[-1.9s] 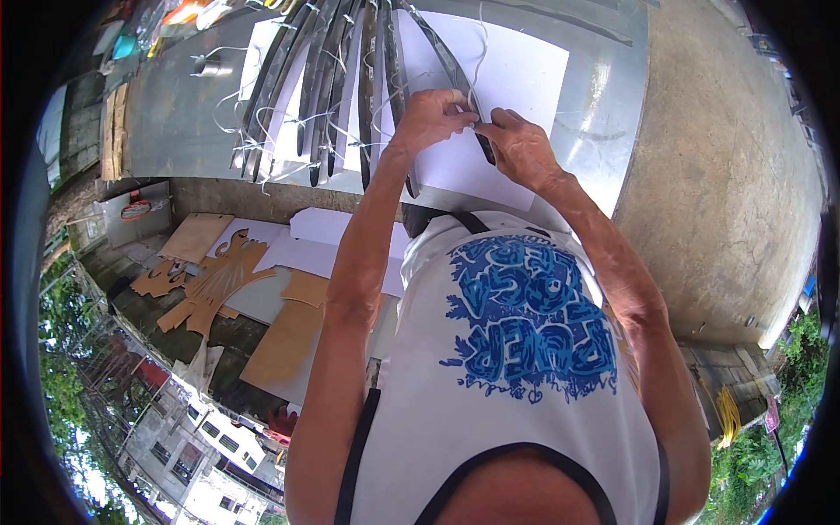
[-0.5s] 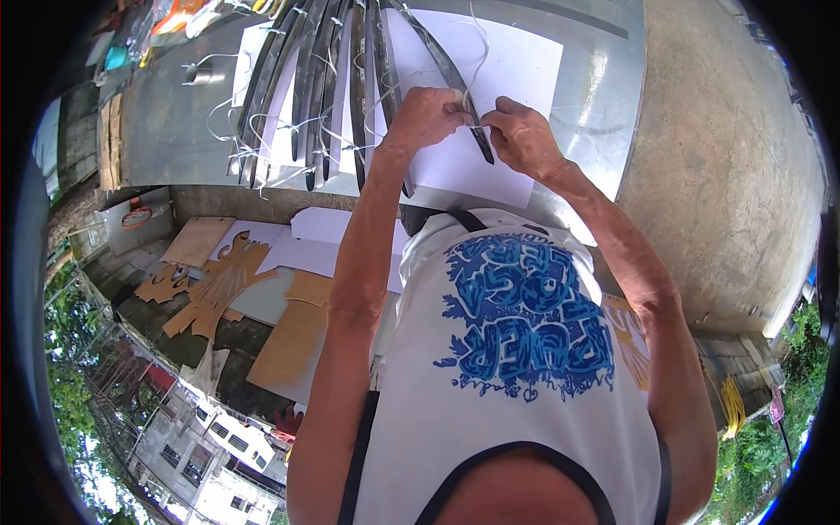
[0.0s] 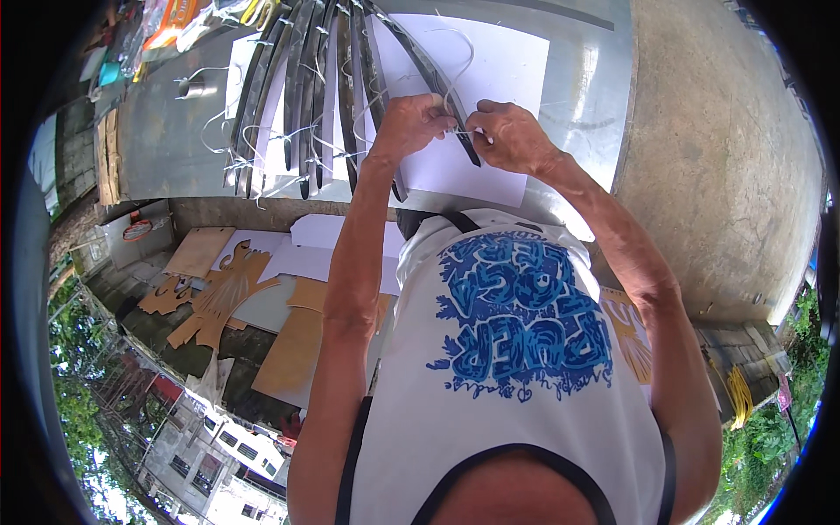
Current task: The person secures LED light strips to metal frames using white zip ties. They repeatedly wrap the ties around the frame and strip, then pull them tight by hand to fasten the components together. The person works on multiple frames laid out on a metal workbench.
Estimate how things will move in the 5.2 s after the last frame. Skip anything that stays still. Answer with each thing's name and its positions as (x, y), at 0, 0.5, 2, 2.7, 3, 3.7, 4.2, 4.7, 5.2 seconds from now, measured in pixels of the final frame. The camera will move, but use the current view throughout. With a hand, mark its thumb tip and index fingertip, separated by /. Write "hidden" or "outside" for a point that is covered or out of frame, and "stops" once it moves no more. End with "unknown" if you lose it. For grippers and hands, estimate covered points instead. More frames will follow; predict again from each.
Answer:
long curved metal frame with LED strip: (434, 77) (438, 77) (442, 82) (449, 86) (448, 80) (450, 81) (445, 79) stops
white zip tie: (462, 133) (462, 129) (469, 137) (472, 130) (475, 128) (478, 126) (475, 127) stops
left hand: (452, 121)/(450, 116) (455, 118)/(452, 114) (459, 123)/(459, 120) (463, 123)/(464, 119) (469, 118)/(467, 119) (476, 127)/(476, 124) (471, 133)/(466, 137) (471, 133)/(460, 138) (468, 133)/(459, 132)

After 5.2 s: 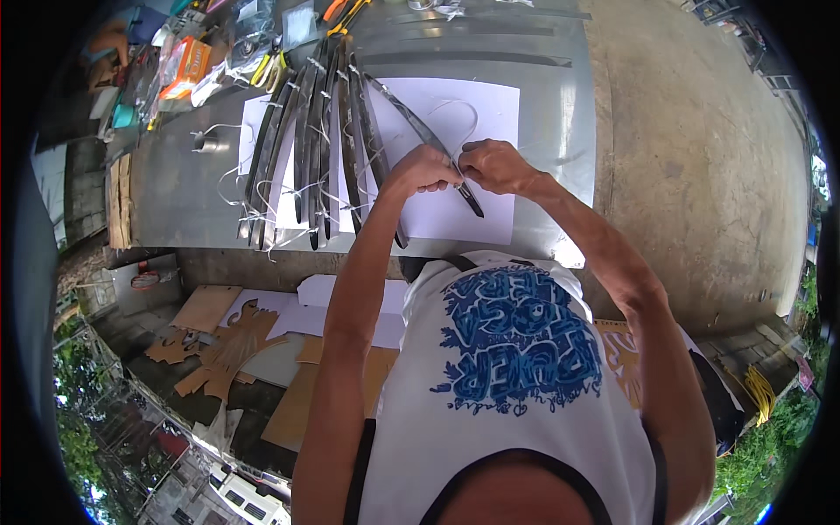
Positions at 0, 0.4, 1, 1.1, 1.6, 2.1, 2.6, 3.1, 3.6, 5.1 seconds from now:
long curved metal frame with LED strip: (428, 136) (431, 138) (433, 148) (433, 149) (432, 151) (432, 153) (431, 154) (433, 155) (427, 159) (432, 171)
white zip tie: (458, 180) (463, 184) (463, 196) (464, 197) (463, 199) (461, 205) (461, 201) (463, 202) (455, 212) (452, 226)
left hand: (457, 182)/(449, 183) (462, 184)/(453, 184) (460, 196)/(452, 195) (461, 196)/(452, 195) (459, 201)/(452, 198) (460, 204)/(456, 203) (454, 200)/(455, 198) (456, 200)/(451, 198) (449, 209)/(438, 209) (449, 219)/(442, 226)
right hand: (467, 172)/(466, 172) (473, 174)/(473, 174) (471, 182)/(475, 179) (472, 183)/(477, 180) (475, 191)/(475, 185) (478, 202)/(477, 196) (482, 195)/(480, 192) (477, 201)/(474, 196) (473, 211)/(472, 206) (468, 221)/(469, 221)

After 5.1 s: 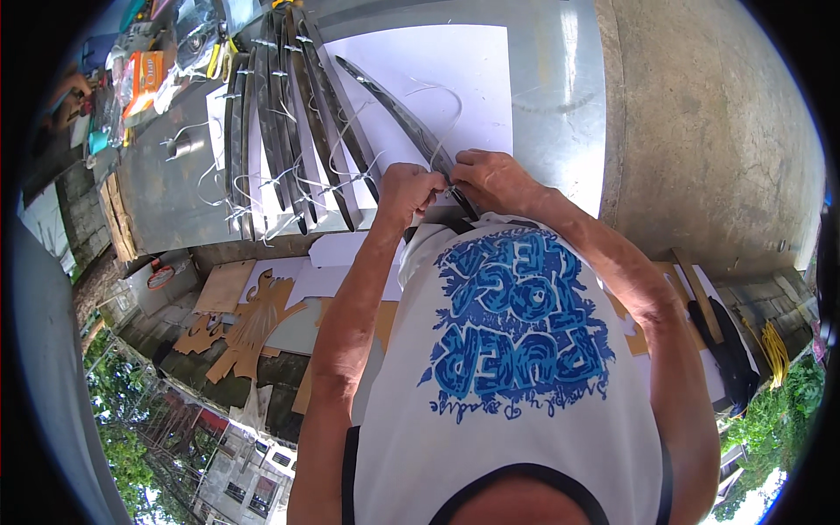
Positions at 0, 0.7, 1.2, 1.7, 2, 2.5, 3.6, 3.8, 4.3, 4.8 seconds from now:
left hand: (442, 182)/(435, 190) (438, 180)/(432, 177) (434, 186)/(439, 182) (426, 192)/(438, 187) (434, 189)/(447, 185) (437, 189)/(447, 188) (441, 192)/(455, 185) (441, 193)/(452, 187) (435, 188)/(443, 192) (444, 195)/(451, 189)
right hand: (462, 184)/(463, 183) (463, 189)/(460, 188) (463, 187)/(462, 185) (462, 188)/(466, 185) (463, 185)/(465, 179) (461, 188)/(465, 184) (467, 183)/(468, 182) (466, 183)/(469, 181) (471, 185)/(473, 183) (482, 189)/(475, 183)

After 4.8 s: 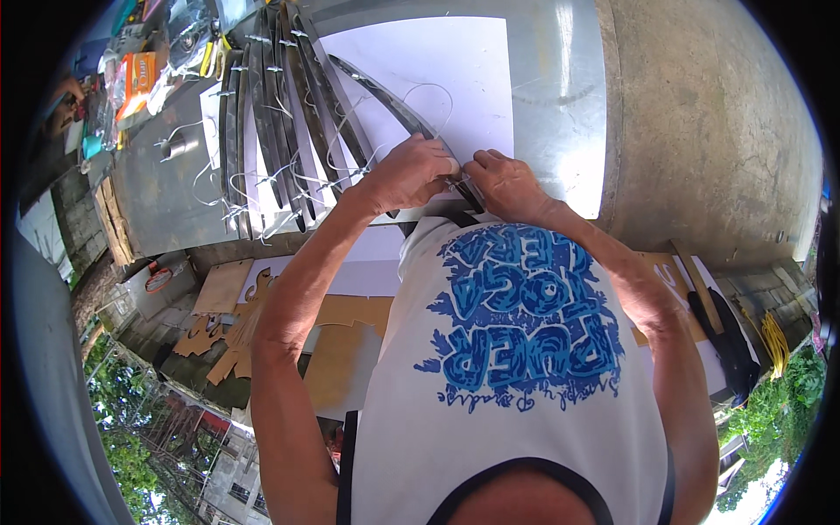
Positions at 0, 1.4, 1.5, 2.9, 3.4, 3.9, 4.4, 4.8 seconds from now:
long curved metal frame with LED strip: (413, 123) (412, 126) (408, 124) (583, 51) stops
small round metal frame with white wire: (172, 148) (172, 148) (172, 148) (172, 148) (230, 88) (244, 128) stops
left hand: (445, 189)/(451, 182) (441, 190)/(455, 192) (443, 188)/(455, 189) (223, 120)/(202, 115) (243, 92)/(235, 94) (259, 145)/(250, 138) (218, 106)/(199, 99) (223, 105)/(204, 99)
right hand: (483, 183)/(476, 176) (477, 187)/(475, 188) (478, 186)/(475, 184) (628, 145)/(626, 141) (605, 146)/(600, 141) outside outside outside

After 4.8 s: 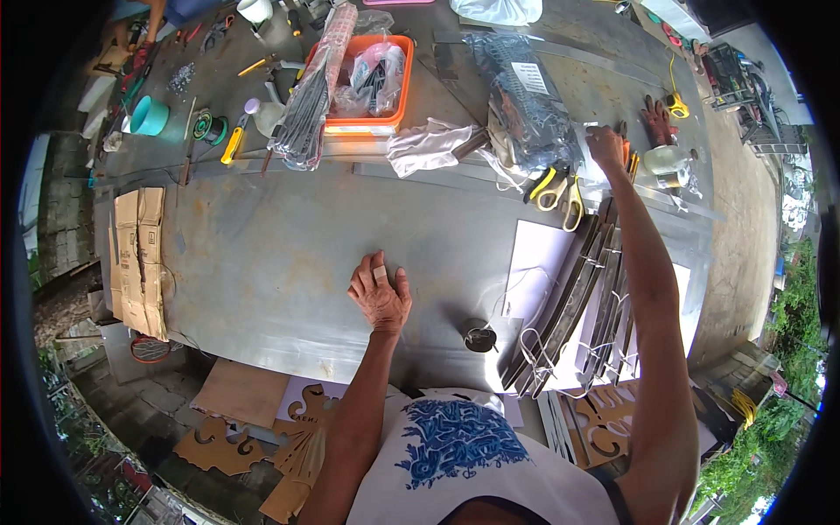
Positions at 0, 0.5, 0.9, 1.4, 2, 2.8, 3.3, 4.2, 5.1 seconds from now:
clear bag of white zip ties: (591, 155) (590, 160) (570, 216) (478, 284) (473, 279) (426, 244) stops
white zip tie: hidden hidden hidden hidden hidden (527, 269) (501, 309) (474, 321) (500, 339)
left hand: (400, 271)/(380, 252) (402, 271)/(381, 252) (406, 264)/(387, 248) (473, 263)/(466, 243) (468, 260)/(462, 240) (402, 232)/(382, 221) (462, 332)/(472, 311) (468, 332)/(472, 312) (465, 319)/(469, 312)
right hand: (591, 137)/(585, 128) (599, 144)/(601, 135) (580, 187)/(570, 181) (483, 257)/(481, 252) (476, 250)/(480, 244) (543, 285)/(537, 277) (509, 308)/(503, 303) (480, 326)/(481, 320) (525, 336)/(520, 327)

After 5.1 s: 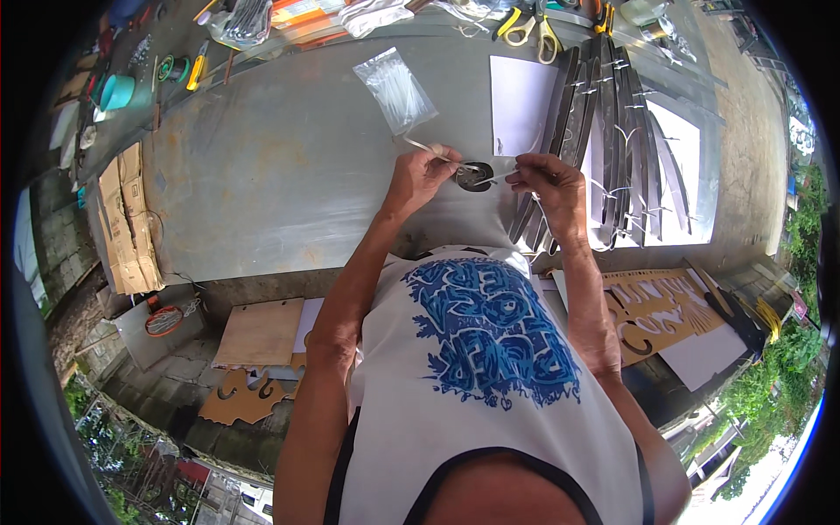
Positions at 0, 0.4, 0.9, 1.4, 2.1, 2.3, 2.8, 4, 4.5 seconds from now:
white zip tie: (496, 177) (507, 150) (478, 152) (476, 153) (475, 157) (474, 160) (476, 164) (470, 165) (462, 175)
left hand: (454, 165)/(457, 159) (455, 165)/(460, 159) (462, 157)/(463, 153) (454, 161)/(455, 156) (454, 165)/(455, 157) (454, 167)/(456, 158) (455, 167)/(454, 160) (457, 168)/(455, 156) (455, 187)/(453, 187)
right hand: (525, 170)/(517, 160) (524, 153)/(523, 149) (497, 146)/(502, 139) (512, 144)/(498, 144) (497, 155)/(493, 149) (497, 158)/(492, 154) (495, 163)/(494, 170) (489, 161)/(488, 157) (483, 171)/(486, 165)

